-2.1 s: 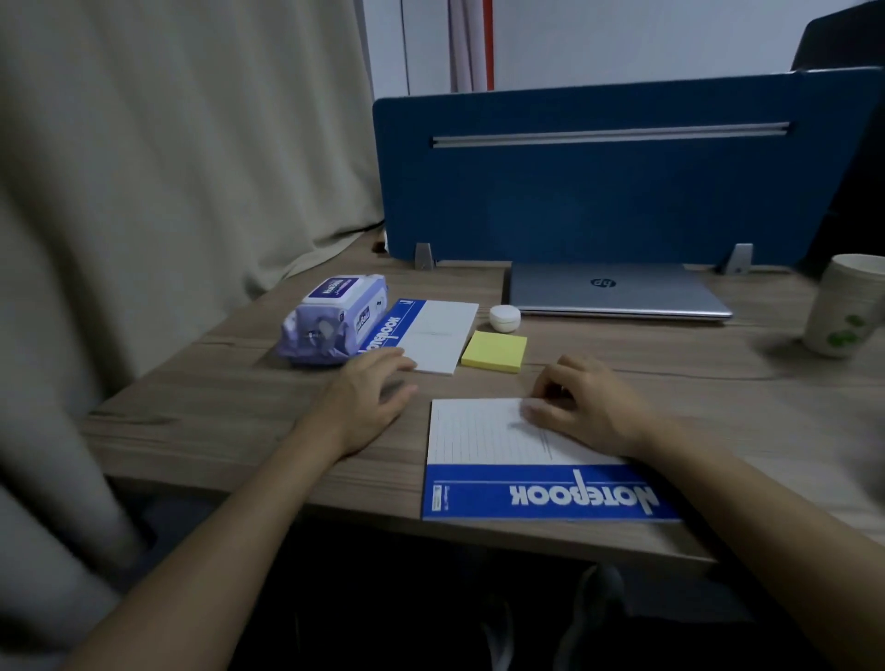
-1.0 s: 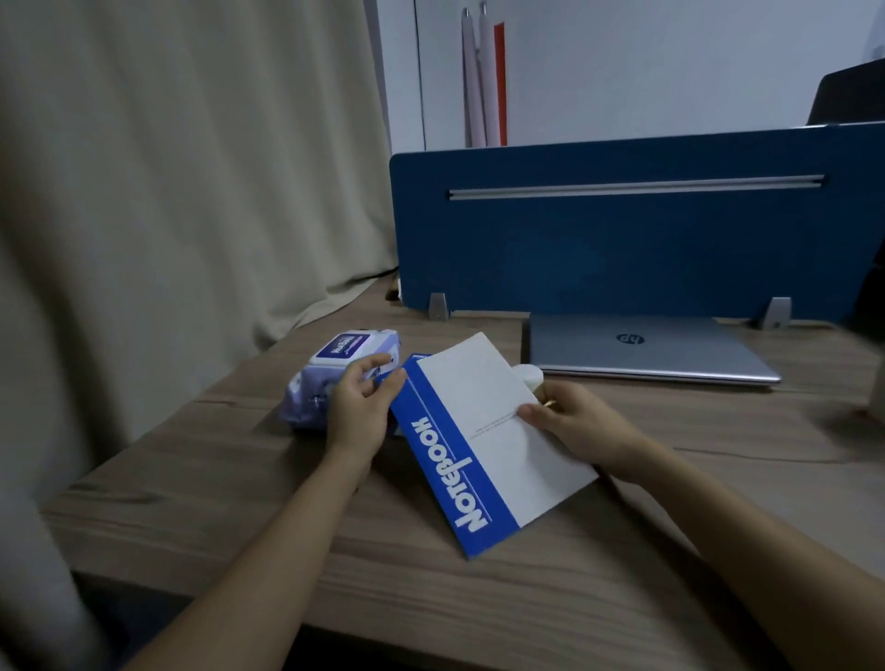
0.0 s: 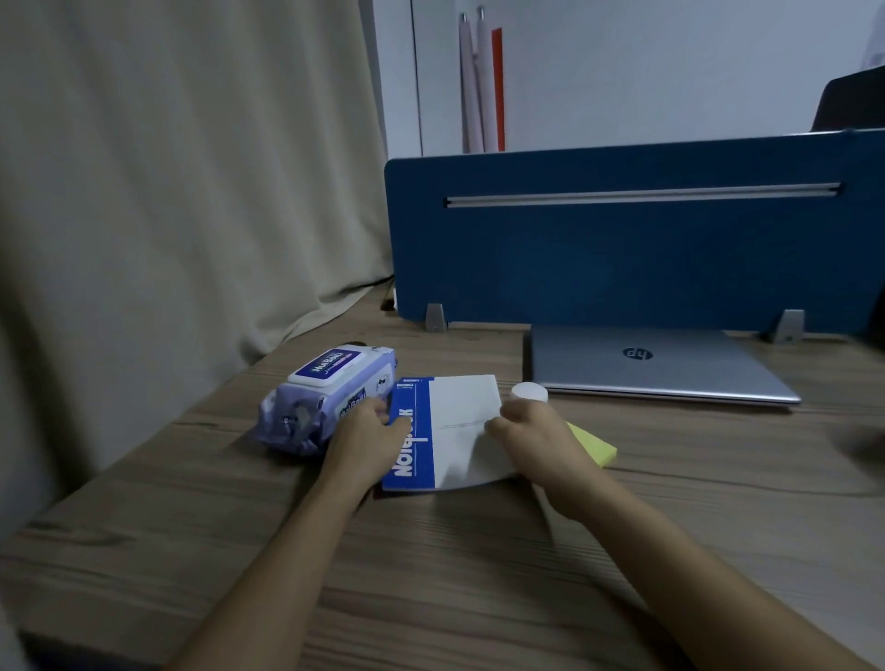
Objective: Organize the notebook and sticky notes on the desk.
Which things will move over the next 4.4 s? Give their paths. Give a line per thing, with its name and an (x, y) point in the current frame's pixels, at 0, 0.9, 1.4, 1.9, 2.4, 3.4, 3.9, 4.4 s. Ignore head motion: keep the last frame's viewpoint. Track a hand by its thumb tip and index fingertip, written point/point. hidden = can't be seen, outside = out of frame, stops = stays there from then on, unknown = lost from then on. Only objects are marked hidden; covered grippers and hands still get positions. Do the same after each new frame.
blue and white notebook: (448, 432) (466, 365) (475, 359) (491, 496) (457, 456) (386, 369) (469, 341) (457, 365)
blue and white notebook: hidden (473, 257) (473, 347) (473, 424) (472, 377) (440, 369) hidden hidden
left hand: (404, 414)/(395, 414) (402, 377)/(409, 376) (413, 400)/(419, 394) (392, 392)/(390, 359) (415, 406)/(419, 375) (424, 391)/(415, 363) (440, 387)/(441, 373) (413, 398)/(410, 377)
right hand: (492, 422)/(499, 437) (526, 365)/(523, 379) (537, 365)/(517, 382) (519, 417)/(509, 403) (527, 396)/(517, 355) (487, 430)/(466, 371) (503, 396)/(507, 369) (522, 411)/(514, 398)

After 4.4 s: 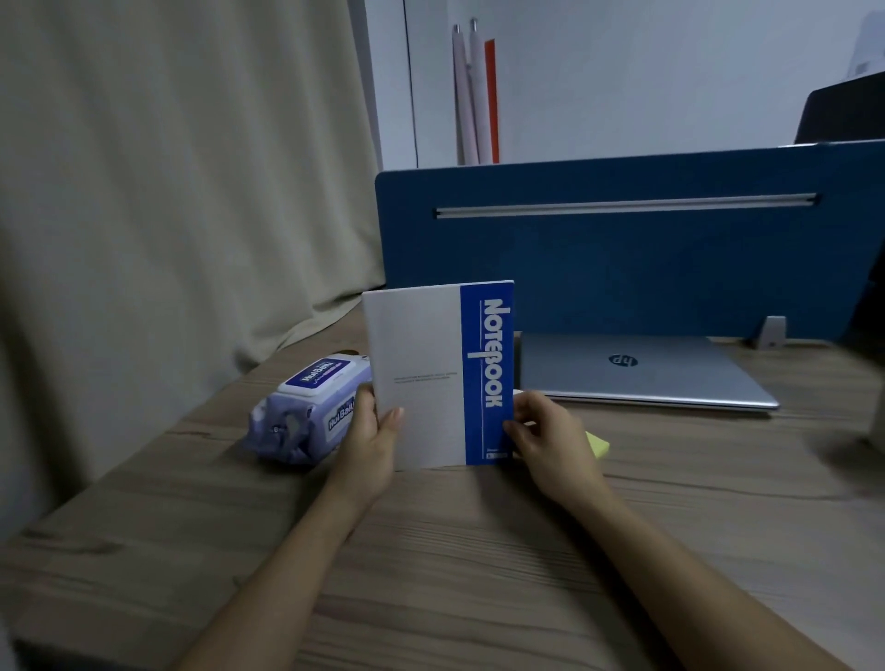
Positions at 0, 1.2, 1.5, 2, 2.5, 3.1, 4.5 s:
blue and white notebook: (442, 375) (468, 353) (470, 366) stops
yellow sticky note pad: (596, 444) (596, 444) (596, 444) (596, 444) (596, 444) (557, 448) (556, 433)
small round white case: (515, 402) (515, 402) (515, 402) (515, 402) (515, 402) (515, 402) (494, 386)
left hand: (401, 407)/(398, 387) (436, 359)/(437, 342) (442, 366)/(435, 361) (447, 366)/(435, 358) (449, 374)/(433, 359) (493, 430)/(489, 390) (501, 398)/(496, 367)
right hand: (507, 418)/(499, 406) (509, 362)/(507, 362) (510, 355)/(512, 365) (527, 357)/(524, 375) (538, 361)/(529, 375) (556, 458)/(562, 419) (557, 452)/(545, 406)

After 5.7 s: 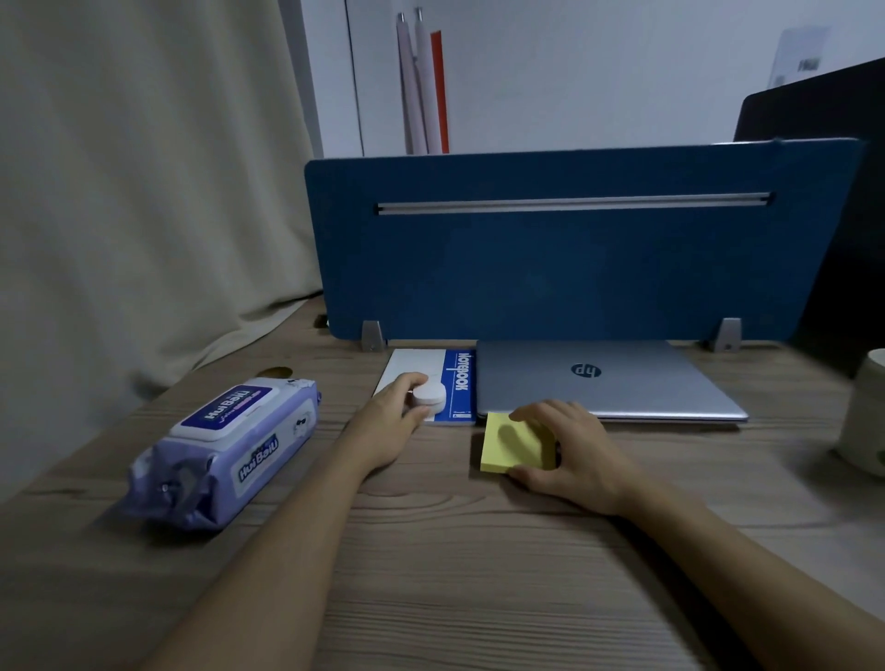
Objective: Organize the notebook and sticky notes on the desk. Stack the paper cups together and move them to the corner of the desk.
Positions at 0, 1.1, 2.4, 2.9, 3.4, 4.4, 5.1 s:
yellow sticky note pad: (514, 443) (435, 372) stops
purple wet wipes pack: (227, 448) (227, 448) (251, 430) (315, 392) (356, 356) (350, 352) (350, 352)
left hand: (426, 404)/(426, 374) (375, 367)/(380, 354) (241, 472)/(176, 428) (315, 420)/(272, 380) (367, 362)/(337, 335) (451, 424)/(432, 380) outside/(748, 563)
right hand: (508, 470)/(508, 417) (434, 382)/(441, 343) (447, 501)/(444, 459) (449, 430)/(446, 404) (445, 396)/(441, 379) (568, 441)/(555, 413) outside

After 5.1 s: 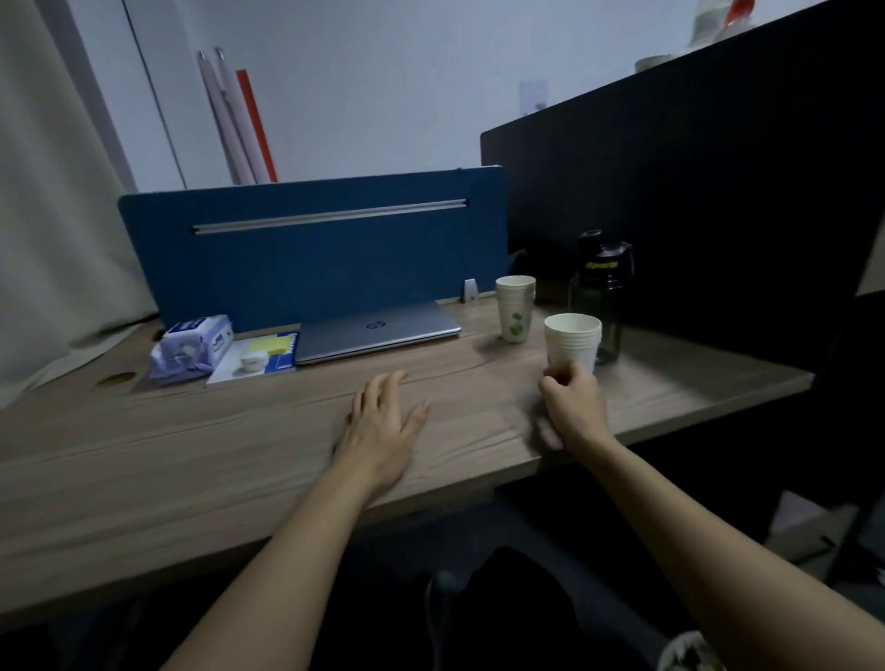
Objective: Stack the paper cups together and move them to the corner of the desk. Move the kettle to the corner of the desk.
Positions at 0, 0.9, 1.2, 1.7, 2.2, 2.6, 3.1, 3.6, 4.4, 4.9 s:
stack of white paper cups: (516, 309) (516, 309) (516, 309) (501, 303) (402, 336) (377, 343) (380, 348) (394, 348) (467, 301) (448, 287)
stack of white paper cups: (573, 346) (533, 301) (531, 275) (531, 265) (477, 279) (390, 264) (357, 288) (389, 310) (465, 275) (447, 266)
left hand: (424, 399)/(406, 371) (463, 352)/(456, 324) (494, 335)/(484, 307) (515, 330)/(497, 305) (413, 365)/(394, 337) (394, 372)/(374, 340) (398, 373)/(383, 342) (388, 377)/(389, 345) (390, 344)/(391, 332) (395, 343)/(394, 330)
right hand: (544, 381)/(543, 377) (515, 322)/(545, 300) (514, 292)/(551, 270) (516, 288)/(551, 265) (470, 300)/(487, 274) (383, 285)/(396, 254) (367, 314)/(378, 293) (391, 356)/(397, 324) (463, 328)/(474, 319) (448, 308)/(458, 309)

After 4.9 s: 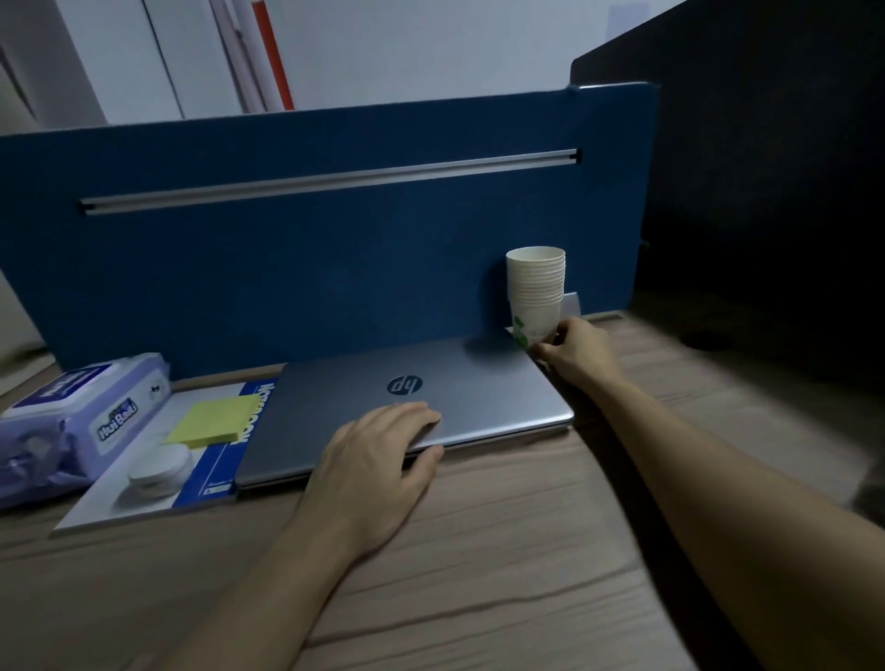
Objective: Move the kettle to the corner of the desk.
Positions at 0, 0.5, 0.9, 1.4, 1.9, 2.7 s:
dark sports water bottle: outside outside outside outside (797, 376) (597, 281)
left hand: (436, 445)/(436, 409) (434, 449)/(436, 405) (416, 486)/(418, 429) (405, 534)/(403, 466) (397, 484)/(399, 431) (418, 442)/(424, 397)
right hand: (531, 348)/(547, 347) (572, 377)/(581, 358) (641, 454)/(645, 422) outside (740, 465)/(830, 406) (575, 341)/(624, 310)

